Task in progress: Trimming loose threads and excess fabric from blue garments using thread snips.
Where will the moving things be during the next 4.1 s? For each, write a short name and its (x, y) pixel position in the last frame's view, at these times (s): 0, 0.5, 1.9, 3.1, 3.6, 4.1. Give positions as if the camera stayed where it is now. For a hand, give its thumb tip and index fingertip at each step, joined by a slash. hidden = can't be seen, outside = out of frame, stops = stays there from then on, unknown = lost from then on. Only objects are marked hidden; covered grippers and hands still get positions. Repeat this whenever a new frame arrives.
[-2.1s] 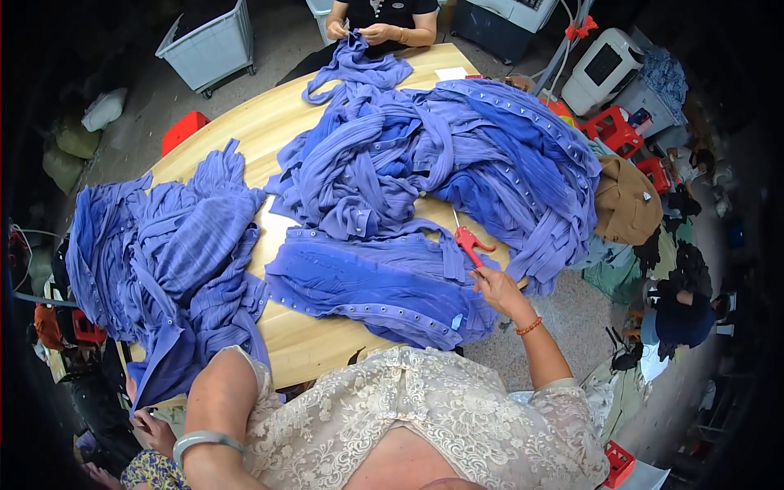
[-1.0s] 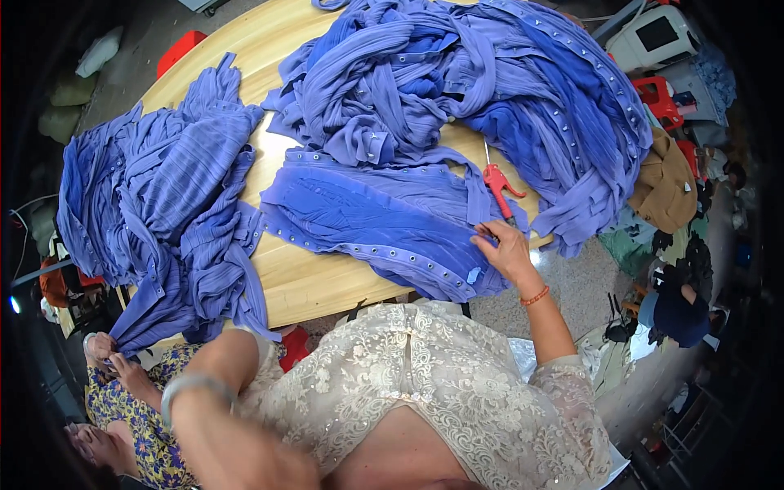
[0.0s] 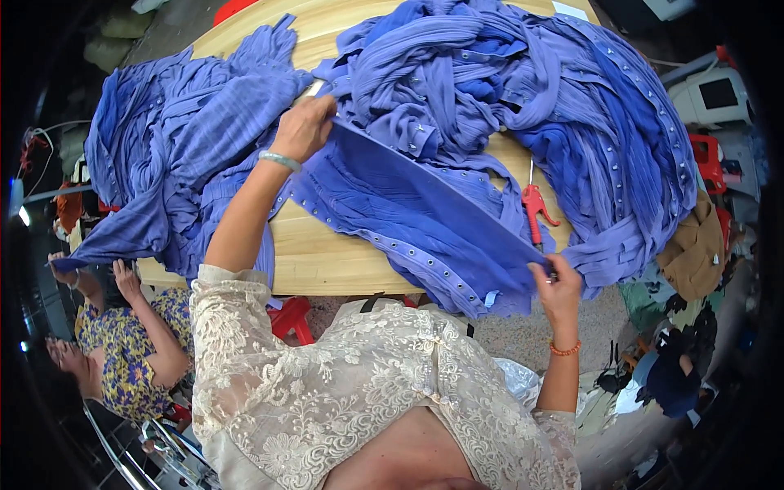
blue pleated garment with hooks and eyelets: (410, 214) (419, 215) (417, 221) (426, 203) stops
red air blow gun: (533, 207) (533, 207) (532, 203) (415, 251) (380, 221) (483, 295)
black thread snips: (550, 272) (533, 300) (537, 176) stops
left hand: (328, 122)/(330, 112) (314, 159)/(318, 154) (414, 267)/(419, 230) (381, 203)/(366, 171) (349, 179)/(336, 153) (424, 256)/(426, 224)
right hand: (533, 266)/(544, 261) (533, 300)/(533, 287) (528, 222)/(549, 201) (434, 266)/(442, 251) (411, 242)/(423, 231) (491, 312)/(502, 298)

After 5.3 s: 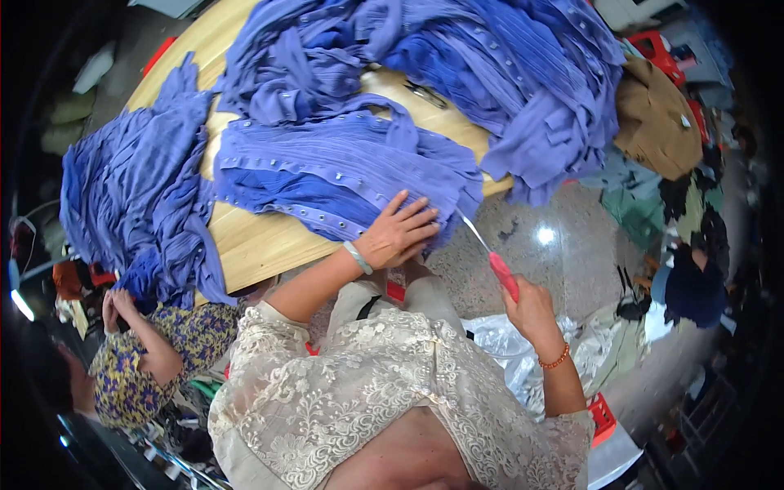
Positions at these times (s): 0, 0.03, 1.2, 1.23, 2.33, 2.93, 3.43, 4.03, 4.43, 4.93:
blue pleated garment with hooks and eyelets: (349, 171) (349, 171) (341, 184) (342, 183) (308, 174) (318, 171) (317, 176) stops
red air blow gun: (503, 273) (504, 270) (459, 216) (456, 218) (456, 215) (376, 139) stops
black thread snips: (425, 93) (425, 93) (425, 93) (425, 93) (425, 93) (425, 93) (420, 90) (377, 129) (289, 186) (293, 179)
left hand: (419, 245)/(437, 227) (417, 244)/(434, 226) (232, 182)/(239, 170) (234, 184)/(241, 171) (242, 194)/(240, 182) (289, 193)/(293, 179) (283, 198)/(281, 189) (281, 202)/(277, 192) (284, 198)/(280, 188) (271, 203)/(266, 194)
right hand: (497, 290)/(503, 284) (496, 283)/(503, 280) (477, 237)/(470, 219) (475, 240)/(468, 222) (468, 236)/(472, 223) (396, 169)/(415, 156) (433, 113)/(432, 95) (388, 141)/(387, 127) (306, 199)/(307, 184) (310, 193)/(309, 177)

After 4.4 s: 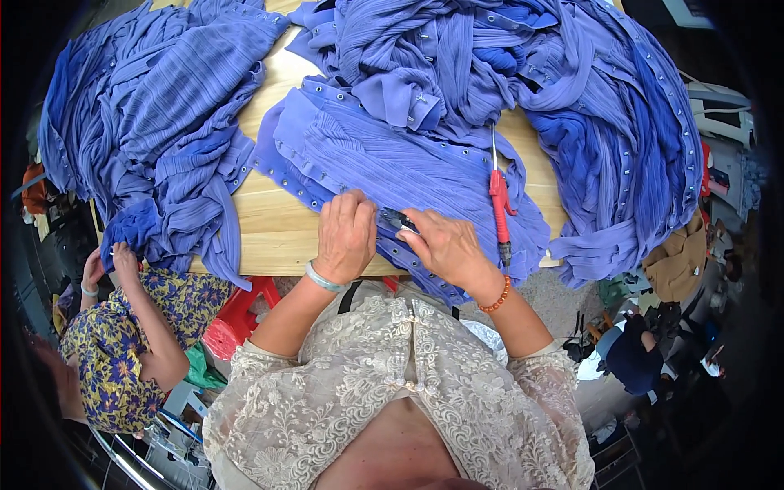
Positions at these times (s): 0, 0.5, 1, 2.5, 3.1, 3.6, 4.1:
blue pleated garment with hooks and eyelets: (394, 184) (386, 180) (386, 180) (386, 180) (382, 182) (374, 179) (360, 180)
black thread snips: (398, 220) (403, 213) (403, 204) (381, 196) (394, 193) (358, 202) (347, 191)
left hand: (371, 216)/(373, 204) (356, 219)/(357, 211) (305, 247)/(296, 246) (335, 222)/(334, 218) (343, 189)/(343, 178) (334, 201)/(333, 194) (332, 212)/(332, 207)
right hand: (405, 233)/(408, 214) (410, 227)/(413, 207) (414, 219)/(415, 197) (398, 212)/(400, 190) (413, 207)/(414, 185) (381, 216)/(380, 191) (370, 204)/(372, 183)

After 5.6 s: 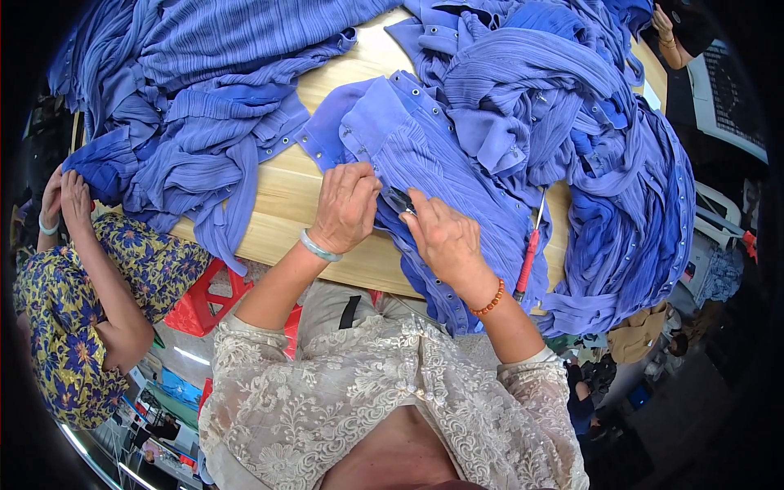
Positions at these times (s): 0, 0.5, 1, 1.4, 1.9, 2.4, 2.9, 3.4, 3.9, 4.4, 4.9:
blue pleated garment with hooks and eyelets: (423, 194) (419, 193) (419, 193) (419, 193) (416, 192) (417, 181) (424, 180) (453, 211) (438, 182) (411, 182) (414, 186)
black thread snips: (401, 201) (433, 196) (434, 157) (435, 157) (435, 159) (390, 176) (416, 171) (392, 167) (408, 169) (380, 159) (396, 158)
left hand: (372, 192)/(376, 184) (306, 206)/(297, 203) (363, 126)/(355, 121) (361, 150)/(364, 134) (367, 159)/(369, 154) (362, 170)/(364, 164) (337, 170)/(331, 164) (352, 141)/(356, 135) (348, 150)/(351, 139) (347, 154)/(346, 145) (357, 147)/(359, 140)
right hand: (406, 217)/(413, 194) (429, 209)/(438, 187) (431, 169)/(441, 151) (433, 169)/(442, 151) (433, 170)/(442, 153) (395, 191)/(401, 167) (415, 186)/(423, 164) (391, 183)/(404, 160) (403, 187)/(410, 170) (385, 175)/(391, 152) (399, 173)/(407, 151)

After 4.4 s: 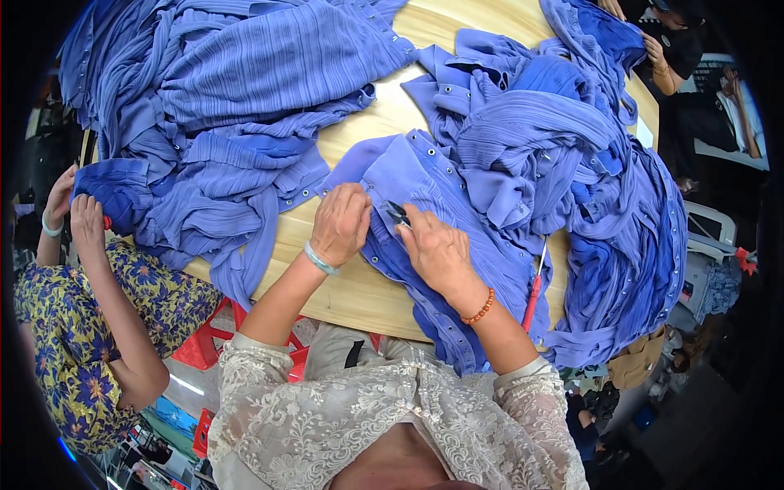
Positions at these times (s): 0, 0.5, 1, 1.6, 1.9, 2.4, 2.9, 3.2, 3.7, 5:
blue pleated garment with hooks and eyelets: (423, 233) (424, 235) (425, 231) (427, 229) (428, 227) (428, 242) (428, 242) (428, 242) (428, 242) (436, 254)
black thread snips: (398, 214) (412, 213) (385, 214) (390, 212) (373, 203) (390, 188) (424, 172) (443, 183) (501, 287) (472, 300)
left hand: (366, 208)/(366, 200) (375, 201)/(378, 194) (367, 204)/(369, 198) (356, 195)/(356, 190) (357, 195)/(356, 191) (333, 209)/(331, 205) (386, 243)/(380, 202) (382, 229)/(380, 177) (412, 281)/(438, 257) (431, 282)/(440, 279)
right hand: (403, 229)/(408, 208) (416, 227)/(423, 206) (392, 228)/(398, 207) (395, 223)/(399, 204) (381, 216)/(384, 195) (395, 203)/(400, 185) (423, 186)/(433, 168) (441, 198)/(451, 180) (497, 298)/(509, 283) (472, 313)/(483, 295)

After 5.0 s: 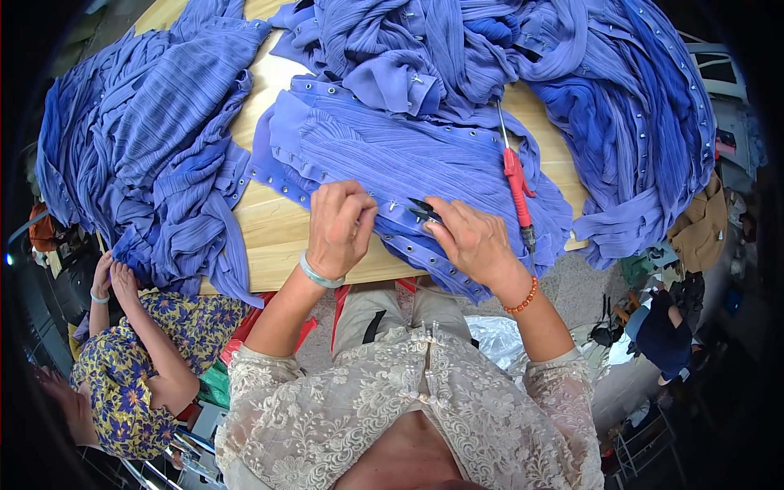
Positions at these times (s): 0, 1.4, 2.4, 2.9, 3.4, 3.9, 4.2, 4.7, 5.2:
blue pleated garment with hooks and eyelets: (407, 181) (409, 179) (416, 183) (409, 185) (417, 183) (423, 188) (425, 189) (411, 178) (411, 178)
black thread snips: (424, 211) (449, 207) (420, 225) (459, 216) (472, 218) (476, 230) (447, 245) (469, 228) (482, 238)
left hand: (368, 208)/(369, 200) (397, 211)/(401, 198) (389, 231)/(398, 225) (361, 262)/(355, 252) (413, 227)/(420, 214) (413, 227)/(421, 220) (407, 242)/(417, 234) (429, 310)/(428, 301) (398, 233)/(387, 182)
right hand: (432, 226)/(434, 199) (454, 223)/(458, 198) (425, 243)/(429, 215) (459, 229)/(466, 205) (474, 234)/(482, 211) (477, 247)/(485, 223) (455, 263)/(462, 236) (470, 241)/(475, 220) (479, 253)/(487, 232)

